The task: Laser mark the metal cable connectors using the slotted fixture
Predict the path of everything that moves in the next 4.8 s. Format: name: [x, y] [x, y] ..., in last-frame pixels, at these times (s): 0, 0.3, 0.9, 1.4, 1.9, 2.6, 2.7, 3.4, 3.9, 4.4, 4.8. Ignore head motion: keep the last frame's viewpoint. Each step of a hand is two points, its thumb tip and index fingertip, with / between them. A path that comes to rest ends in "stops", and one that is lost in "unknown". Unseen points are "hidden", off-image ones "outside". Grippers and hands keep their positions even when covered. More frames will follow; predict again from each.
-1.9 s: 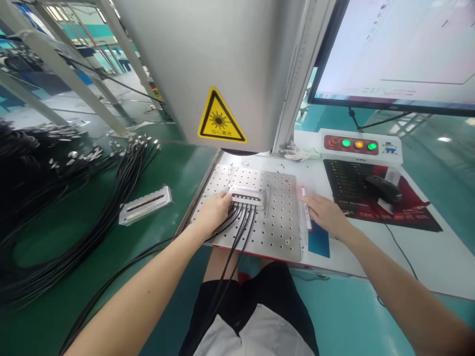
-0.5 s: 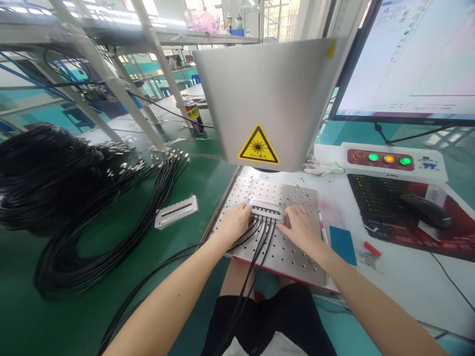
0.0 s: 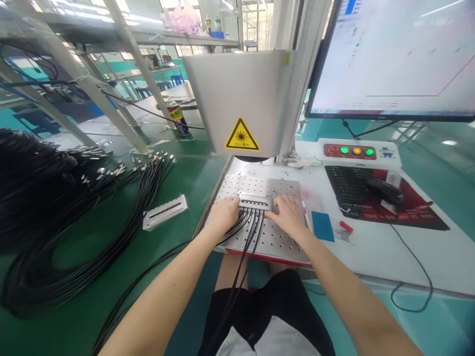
slotted metal fixture half with cable grooves: [255, 202] [256, 202] [256, 202] [256, 202] [256, 202] [256, 202] [256, 202] [256, 202] [255, 202] [256, 193] [243, 203]
slotted metal fixture cover plate: [255, 206] [256, 206] [256, 206] [256, 206] [256, 206] [256, 206] [256, 206] [256, 206] [255, 206] [248, 202] [243, 198]
bunch of black cables with metal connectors: [246, 235] [245, 229] [245, 229] [245, 229] [245, 229] [245, 229] [245, 229] [245, 229] [215, 239] [210, 238] [228, 233]
left hand: [237, 208]/[237, 207] [215, 207]/[215, 205] [202, 213]/[202, 214] [202, 212]/[202, 215] [202, 213]/[202, 214] [201, 213]/[201, 214] [202, 213]/[202, 214] [202, 212]/[201, 214] [262, 225]/[264, 216] [260, 203]/[263, 193] [229, 195]/[228, 191]
right hand: [267, 211]/[274, 209] [305, 217]/[305, 218] [323, 219]/[321, 219] [321, 219]/[319, 218] [322, 219]/[319, 217] [322, 219]/[319, 217] [322, 219]/[319, 217] [318, 220]/[314, 217] [268, 213]/[265, 196] [264, 199]/[258, 177] [257, 212]/[251, 208]

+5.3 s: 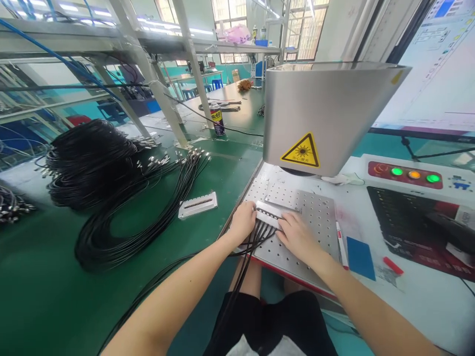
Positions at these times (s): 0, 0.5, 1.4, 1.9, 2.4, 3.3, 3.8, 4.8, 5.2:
slotted metal fixture half with cable grooves: [269, 219] [277, 216] [281, 219] [281, 219] [281, 219] [281, 219] [281, 219] [275, 218] [257, 226]
slotted metal fixture cover plate: [269, 213] [277, 211] [281, 214] [281, 214] [281, 214] [281, 214] [281, 214] [276, 213] [256, 221]
bunch of black cables with metal connectors: [251, 244] [263, 242] [269, 242] [269, 242] [269, 242] [269, 242] [269, 242] [250, 245] [198, 245]
left hand: [252, 212]/[257, 209] [260, 215]/[261, 216] [254, 211]/[256, 208] [236, 211]/[236, 210] [237, 211]/[237, 211] [236, 211]/[236, 211] [236, 211]/[236, 211] [262, 208]/[260, 206] [252, 238]/[258, 233]
right hand: [280, 229]/[278, 227] [291, 223]/[288, 222] [320, 233]/[316, 224] [364, 252]/[347, 235] [364, 252]/[347, 235] [364, 249]/[347, 237] [361, 248]/[345, 237] [284, 229]/[289, 207] [269, 231]/[263, 209]

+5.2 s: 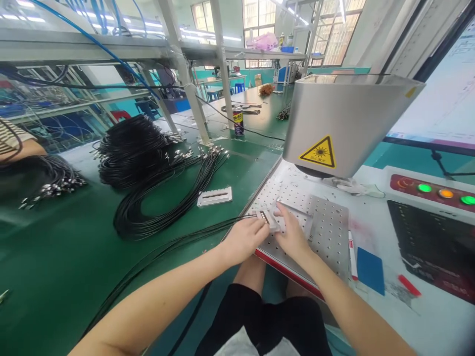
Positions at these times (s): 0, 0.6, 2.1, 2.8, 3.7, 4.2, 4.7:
slotted metal fixture cover plate: [267, 219] [263, 226] [258, 195] stops
bunch of black cables with metal connectors: [212, 232] [203, 234] [225, 252] [204, 257] outside hidden hidden
left hand: [263, 232]/[268, 229] [260, 251]/[259, 255] [245, 218]/[245, 219] [242, 237]/[241, 239] outside unknown
right hand: [278, 230]/[275, 207] [268, 246]/[265, 244] [265, 248]/[263, 210] [266, 248]/[265, 208] unknown

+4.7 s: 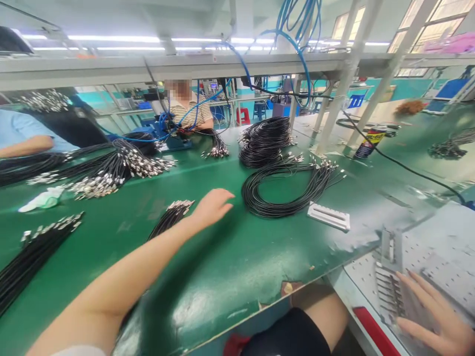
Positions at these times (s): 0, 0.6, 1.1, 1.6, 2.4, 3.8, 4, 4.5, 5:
slotted metal fixture half with cable grooves: [389, 294] [391, 294] [390, 292] [390, 292] [390, 292] [390, 292] [390, 292] [390, 292] [403, 314]
bunch of black cables with metal connectors: hidden [292, 207] [293, 186] [299, 165] [321, 262] [327, 291] [395, 305] [317, 286] [311, 257]
left hand: [230, 206]/[232, 199] [298, 210]/[296, 213] [311, 188]/[303, 191] [288, 224]/[288, 219] unknown
right hand: [401, 309]/[396, 276] [415, 324]/[398, 295] [331, 242]/[318, 239] [351, 117]/[366, 120] [359, 182]/[366, 211] outside/[303, 351] outside/[409, 299] [451, 321]/[417, 298] [442, 300]/[401, 278]

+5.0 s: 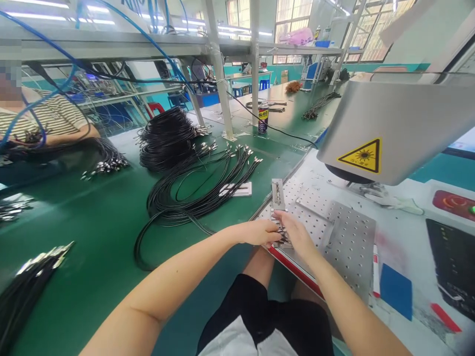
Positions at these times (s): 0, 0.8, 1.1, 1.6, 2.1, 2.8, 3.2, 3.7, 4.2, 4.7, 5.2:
bunch of black cables with metal connectors: [208, 230] [215, 222] [214, 223] [217, 224] [215, 225] [215, 226] [216, 231] [217, 222] [217, 221] [218, 219] [217, 212]
left hand: [279, 236]/[271, 240] [261, 226]/[260, 231] [260, 229]/[259, 233] [258, 212]/[256, 217] [255, 213]/[255, 217] [261, 218]/[273, 217] [260, 226]/[260, 225] [252, 214]/[249, 219] [252, 214]/[254, 218] [263, 221]/[273, 218] [258, 224]/[258, 227]
right hand: [284, 214]/[274, 211] [294, 212]/[289, 214] [292, 214]/[288, 217] [296, 215]/[287, 212] [297, 223]/[281, 215] [296, 225]/[280, 217] [297, 226]/[281, 215] [300, 224]/[285, 215] [297, 227]/[281, 219] [295, 227]/[281, 220] [300, 228]/[283, 219]

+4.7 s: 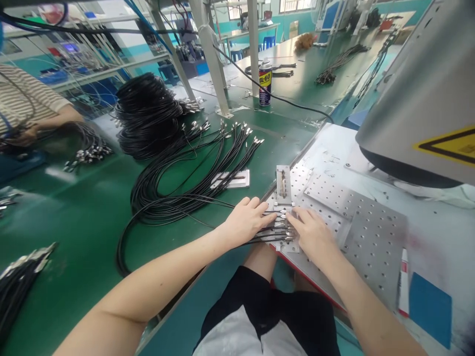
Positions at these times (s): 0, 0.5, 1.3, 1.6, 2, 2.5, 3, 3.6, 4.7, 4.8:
bunch of black cables with metal connectors: [208, 218] [206, 210] [209, 207] stops
left hand: [263, 219]/[275, 215] [256, 224]/[257, 227] [255, 220]/[257, 225] [262, 224]/[269, 222] [266, 227]/[277, 222] [259, 227]/[259, 233] [260, 230]/[269, 229] [268, 237]/[267, 236] [268, 237]/[277, 235] [269, 237]/[276, 236]
right hand: [303, 225]/[286, 216] [309, 226]/[288, 215] [312, 229]/[289, 216] [309, 229]/[289, 223] [302, 232]/[289, 225] [315, 231]/[293, 221] [313, 234]/[290, 228] [315, 232]/[294, 225] [309, 241]/[291, 238] [309, 240]/[291, 237]

